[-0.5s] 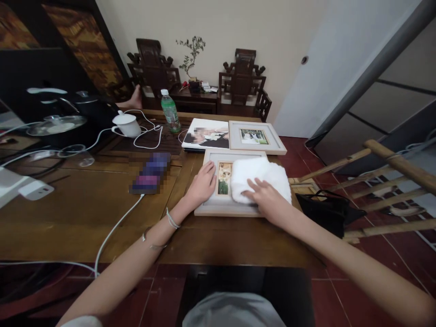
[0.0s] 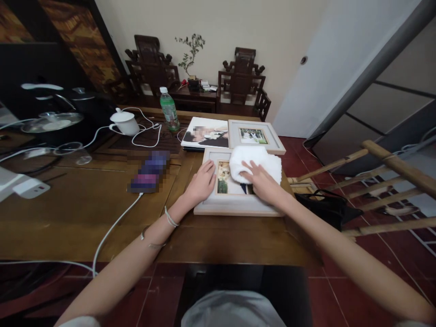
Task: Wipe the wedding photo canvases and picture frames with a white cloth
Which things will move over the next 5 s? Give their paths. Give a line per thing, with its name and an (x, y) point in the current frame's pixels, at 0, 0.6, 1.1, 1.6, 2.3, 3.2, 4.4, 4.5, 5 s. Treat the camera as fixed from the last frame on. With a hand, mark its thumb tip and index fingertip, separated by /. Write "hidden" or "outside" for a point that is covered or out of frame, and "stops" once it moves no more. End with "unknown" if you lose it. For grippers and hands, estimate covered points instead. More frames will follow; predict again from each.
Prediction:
white fluffy cloth: (255, 165) (258, 206) (252, 151) (254, 202) (251, 168) (253, 158) (266, 150) (274, 154) (266, 196)
right hand: (260, 183)/(238, 173) (275, 226)/(240, 226) (254, 169)/(234, 162) (269, 219)/(236, 222) (255, 186)/(232, 181) (253, 176)/(234, 170) (261, 163)/(249, 161) (271, 170)/(256, 167) (276, 218)/(248, 215)

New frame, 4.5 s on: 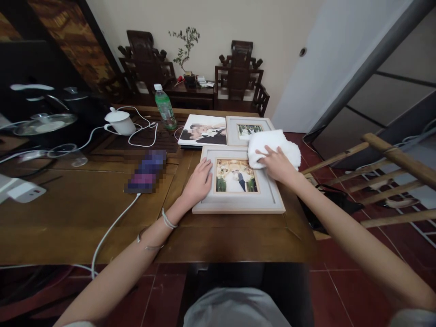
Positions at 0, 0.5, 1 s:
white fluffy cloth: (273, 150) (266, 194) (256, 159)
right hand: (270, 166)/(256, 164) (276, 215)/(247, 213) (259, 177)/(238, 172)

